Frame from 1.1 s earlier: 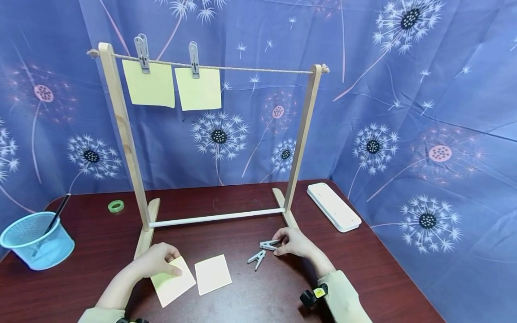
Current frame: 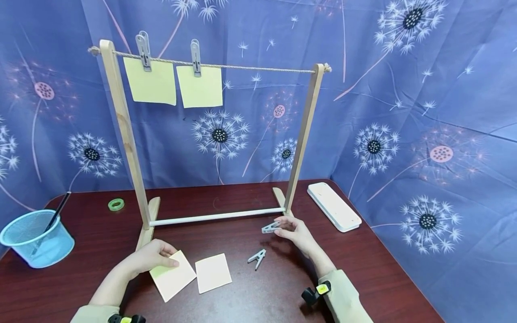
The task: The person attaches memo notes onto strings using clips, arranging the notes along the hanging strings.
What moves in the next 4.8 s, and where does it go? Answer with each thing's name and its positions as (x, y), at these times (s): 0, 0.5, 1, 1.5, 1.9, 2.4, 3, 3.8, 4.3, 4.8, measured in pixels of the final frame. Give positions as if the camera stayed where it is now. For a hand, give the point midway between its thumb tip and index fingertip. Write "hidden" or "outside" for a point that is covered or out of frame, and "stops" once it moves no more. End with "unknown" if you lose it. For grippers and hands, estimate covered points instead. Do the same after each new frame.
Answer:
yellow memo note: (173, 276) (173, 269) (175, 265) (179, 260) (180, 256) (184, 250) (188, 240) (195, 229) (207, 223) (224, 211)
gray plastic clip: (271, 228) (274, 225) (273, 226) (274, 226) (274, 226) (274, 228) (275, 226) (274, 218) (274, 208) (274, 187)
left hand: (181, 263) (180, 258) (180, 257) (182, 255) (182, 253) (185, 248) (186, 237) (191, 226) (201, 220) (219, 207)
right hand: (278, 227) (277, 224) (279, 224) (279, 224) (278, 224) (278, 224) (280, 222) (279, 214) (279, 203) (278, 183)

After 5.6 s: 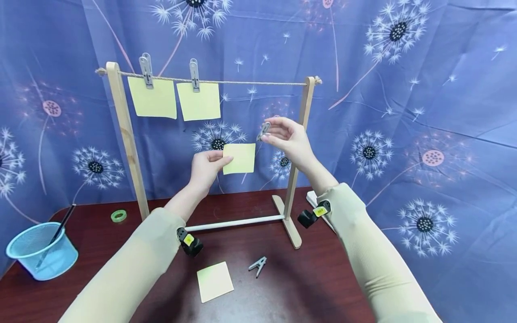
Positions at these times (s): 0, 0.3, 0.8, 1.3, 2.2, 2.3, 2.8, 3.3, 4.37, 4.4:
yellow memo note: (239, 159) (241, 148) (246, 123) (243, 107) (238, 105) stops
gray plastic clip: (263, 132) (261, 114) (255, 82) (254, 60) (244, 69) (244, 70) (242, 76) (241, 80) stops
left hand: (233, 155) (234, 143) (238, 116) (234, 100) (228, 98) stops
right hand: (267, 130) (264, 111) (255, 78) (255, 52) (245, 57) (245, 58) (243, 62) (242, 67) stops

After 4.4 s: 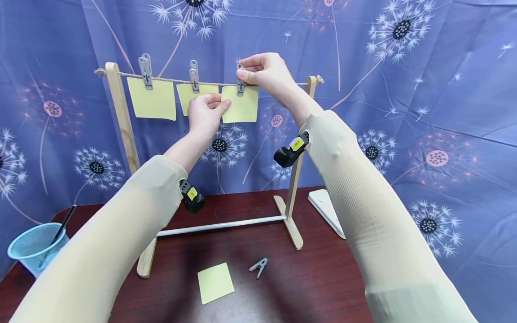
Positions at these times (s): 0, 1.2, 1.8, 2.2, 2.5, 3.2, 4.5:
left hand: (230, 98) (232, 112) (229, 143) (220, 183) (217, 212) (217, 257) (215, 276)
right hand: (240, 69) (254, 65) (269, 115) (270, 171) (267, 201) (260, 233) (255, 269)

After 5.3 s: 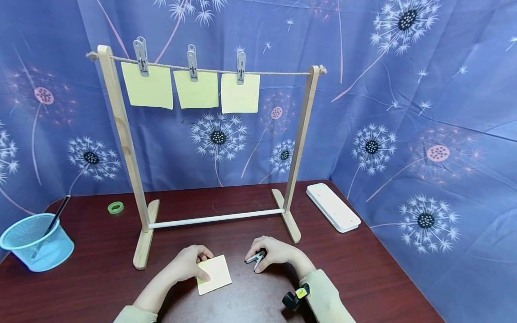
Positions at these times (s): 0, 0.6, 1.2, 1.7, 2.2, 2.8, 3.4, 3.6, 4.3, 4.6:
yellow memo note: (213, 275) (213, 275) (211, 280) (209, 279) (208, 282) (208, 282) (210, 279) (211, 275) (220, 251) (226, 233)
gray plastic clip: (256, 258) (255, 253) (252, 247) (251, 242) (250, 242) (252, 240) (251, 240) (252, 239) (258, 225) (265, 209)
left hand: (212, 271) (212, 271) (213, 269) (211, 269) (210, 272) (210, 271) (213, 267) (214, 266) (219, 244) (223, 228)
right hand: (253, 267) (251, 260) (251, 250) (251, 245) (251, 244) (252, 243) (252, 242) (253, 241) (258, 227) (267, 208)

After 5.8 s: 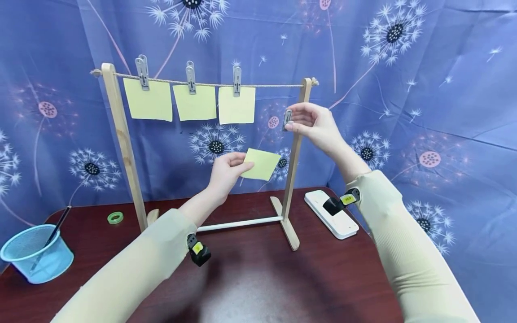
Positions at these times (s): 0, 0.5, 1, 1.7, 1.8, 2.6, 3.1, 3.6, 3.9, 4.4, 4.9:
yellow memo note: (260, 164) (271, 131) (277, 109) stops
gray plastic clip: (287, 119) (289, 83) (284, 66) (279, 74) (279, 74) (279, 78) (279, 82) stops
left hand: (255, 160) (264, 126) (269, 105) stops
right hand: (289, 117) (291, 79) (286, 58) (281, 63) (281, 64) (279, 69) (279, 72) stops

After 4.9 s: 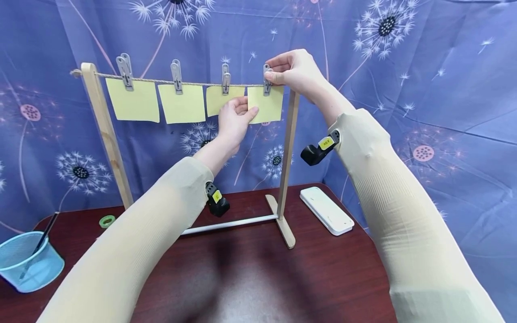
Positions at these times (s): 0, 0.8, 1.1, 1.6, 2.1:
left hand: (257, 103) (244, 110) (233, 118) (213, 145) (195, 179)
right hand: (268, 70) (271, 55) (278, 55) (271, 101) (262, 154)

